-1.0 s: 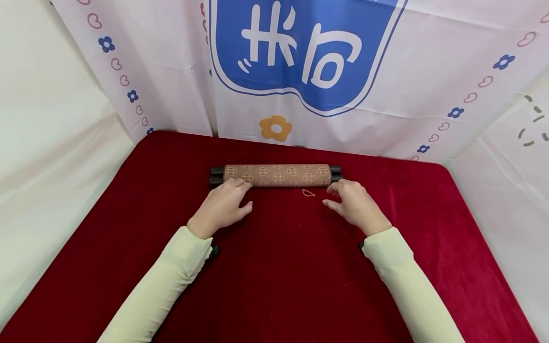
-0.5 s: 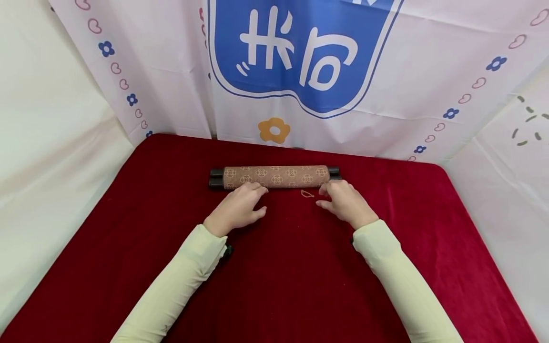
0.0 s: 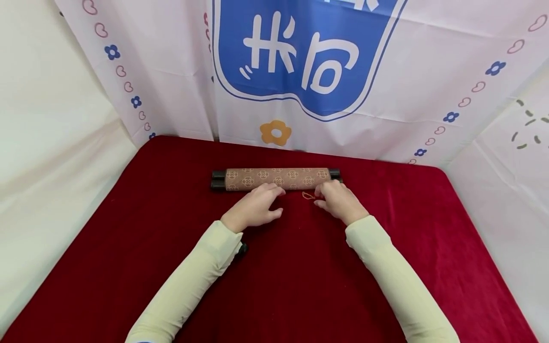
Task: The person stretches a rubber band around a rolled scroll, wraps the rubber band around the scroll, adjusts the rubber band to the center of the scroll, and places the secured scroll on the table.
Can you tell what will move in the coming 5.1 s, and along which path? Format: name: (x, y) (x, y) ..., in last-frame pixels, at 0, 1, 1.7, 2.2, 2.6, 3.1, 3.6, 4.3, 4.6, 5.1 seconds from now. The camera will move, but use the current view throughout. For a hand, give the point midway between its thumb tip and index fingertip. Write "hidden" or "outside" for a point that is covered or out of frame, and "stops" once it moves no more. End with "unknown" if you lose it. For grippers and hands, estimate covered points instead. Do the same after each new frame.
thin orange rubber band: (308, 196) (305, 197) (295, 203) (294, 210) (292, 212) (292, 213) (291, 211) (292, 208) stops
left hand: (275, 201) (288, 202) (282, 209) (284, 210) (283, 212) (283, 215) (278, 213) (271, 210) stops
right hand: (308, 200) (304, 199) (294, 207) (288, 211) (286, 214) (287, 216) (291, 215) (298, 213) (300, 212) (303, 211)

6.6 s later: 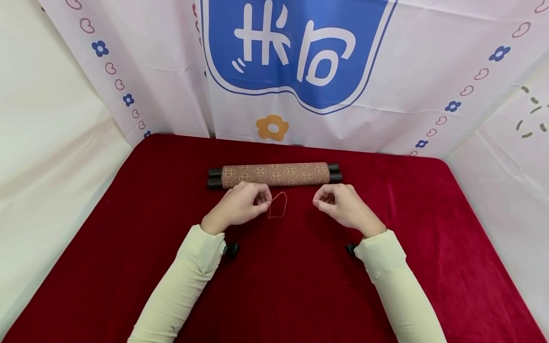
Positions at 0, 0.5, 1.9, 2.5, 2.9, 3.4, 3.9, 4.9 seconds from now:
thin orange rubber band: (278, 205) (282, 205) (289, 215) (291, 218) (301, 216) (320, 218) (335, 218) (339, 210)
left hand: (262, 204) (267, 207) (277, 212) (274, 212) (273, 211) (273, 201) (270, 190) (272, 175)
right hand: (308, 204) (302, 206) (287, 216) (291, 215) (301, 214) (317, 216) (333, 214) (338, 208)

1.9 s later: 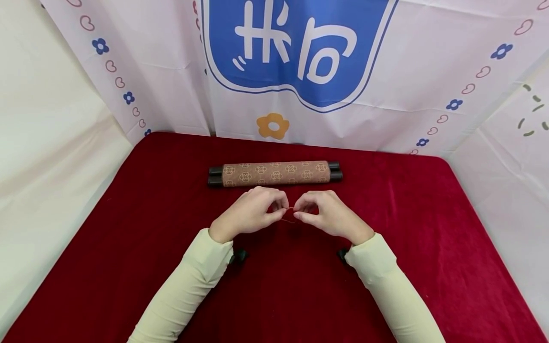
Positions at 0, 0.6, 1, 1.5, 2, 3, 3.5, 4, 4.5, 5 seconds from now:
thin orange rubber band: (289, 213) (292, 216) (301, 215) (320, 217) (335, 216) (339, 208) (339, 208) (338, 203) stops
left hand: (278, 211) (275, 211) (274, 209) (273, 200) (270, 188) (273, 173) (279, 174) stops
right hand: (288, 214) (292, 214) (302, 212) (317, 214) (334, 213) (339, 206) (337, 206) (337, 200) (339, 200) (341, 197)

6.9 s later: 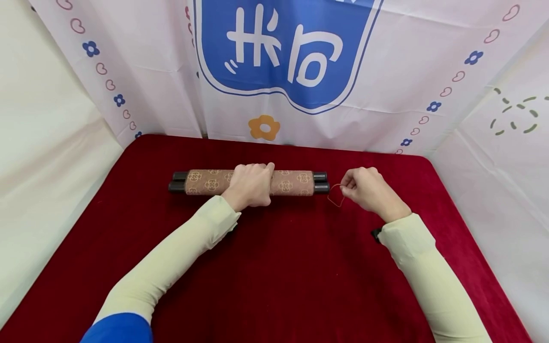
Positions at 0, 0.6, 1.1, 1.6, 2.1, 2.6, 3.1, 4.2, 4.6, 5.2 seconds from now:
brown patterned rolled scroll: (250, 182) (252, 193) (253, 195) (252, 195) (251, 193) (252, 193) (255, 196) (262, 205) stops
thin orange rubber band: (337, 195) (337, 194) (333, 192) (332, 192) (331, 191) (330, 190) (325, 192) (336, 207) stops
left hand: (260, 185) (261, 195) (262, 198) (262, 196) (260, 194) (263, 193) (265, 197) (274, 206) stops
right hand: (335, 189) (334, 188) (330, 190) (328, 194) (329, 196) (325, 199) (320, 197) (321, 189) stops

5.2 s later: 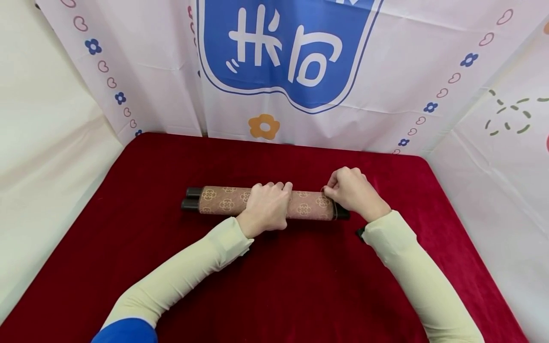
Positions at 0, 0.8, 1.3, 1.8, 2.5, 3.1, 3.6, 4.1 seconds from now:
brown patterned rolled scroll: (266, 203) (263, 198) (263, 196) (264, 200) (266, 208) (266, 202) (258, 188) (248, 177)
thin orange rubber band: (333, 205) (322, 192) (320, 192) (319, 192) (318, 193) (324, 193) (320, 208) (326, 195)
left hand: (276, 204) (275, 198) (274, 192) (275, 199) (295, 207) (302, 204) (294, 179) (292, 162)
right hand: (320, 190) (317, 194) (313, 202) (314, 198) (316, 186) (318, 191) (323, 242) (337, 241)

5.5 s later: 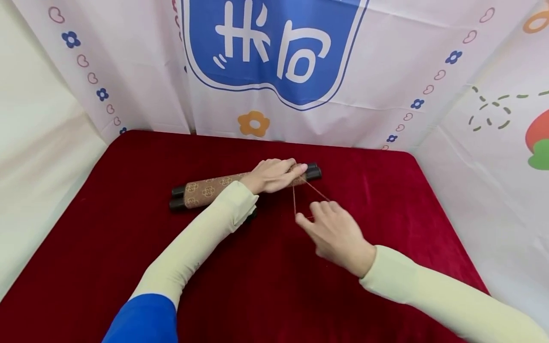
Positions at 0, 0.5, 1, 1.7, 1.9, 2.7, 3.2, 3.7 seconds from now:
brown patterned rolled scroll: (245, 185) (251, 192) (252, 192) stops
thin orange rubber band: (306, 196) (320, 175) (324, 196) hidden hidden hidden hidden hidden
left hand: (291, 172) (296, 182) (297, 174) (302, 195) (301, 194) (310, 195) (290, 193) (281, 197)
right hand: (302, 223) (324, 210) (312, 200) (314, 180) stops

